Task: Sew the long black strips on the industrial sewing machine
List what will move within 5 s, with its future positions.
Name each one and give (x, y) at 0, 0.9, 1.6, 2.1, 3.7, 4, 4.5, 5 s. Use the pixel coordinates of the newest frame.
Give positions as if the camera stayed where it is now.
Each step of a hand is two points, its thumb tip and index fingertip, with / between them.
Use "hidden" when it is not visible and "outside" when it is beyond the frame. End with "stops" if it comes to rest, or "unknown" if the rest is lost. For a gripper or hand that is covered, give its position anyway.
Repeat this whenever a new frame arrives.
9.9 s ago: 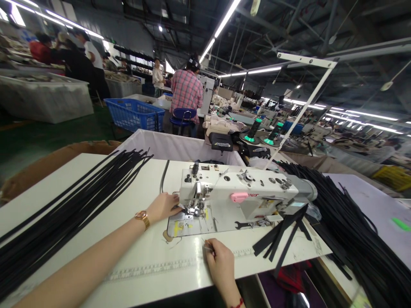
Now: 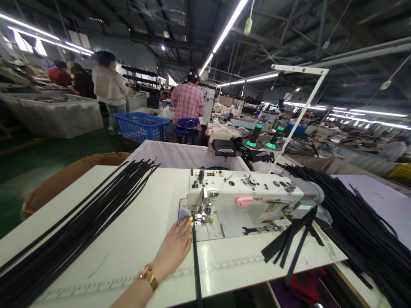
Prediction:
long black fabric strip: (196, 261) (194, 254) (193, 230) (191, 217) hidden hidden hidden hidden
long black fabric strip: hidden hidden hidden hidden (309, 244) (308, 251) (321, 252) (240, 250)
small metal thread snips: hidden (222, 284) (224, 254) (224, 255) hidden hidden hidden hidden

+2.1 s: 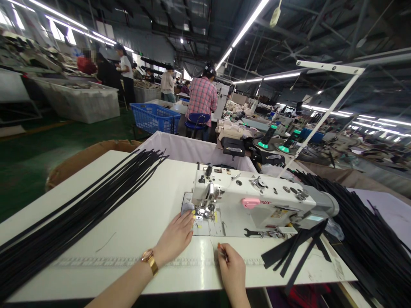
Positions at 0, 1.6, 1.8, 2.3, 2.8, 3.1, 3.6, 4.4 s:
long black fabric strip: hidden (316, 258) (314, 265) (329, 269) (240, 251) (192, 242) (193, 244) (193, 246)
small metal thread snips: (223, 253) hidden hidden hidden hidden (201, 247) (201, 237) (202, 237)
right hand: (220, 250)/(219, 255) (300, 284)/(292, 273) (322, 293)/(307, 275) (318, 300)/(311, 299) unknown

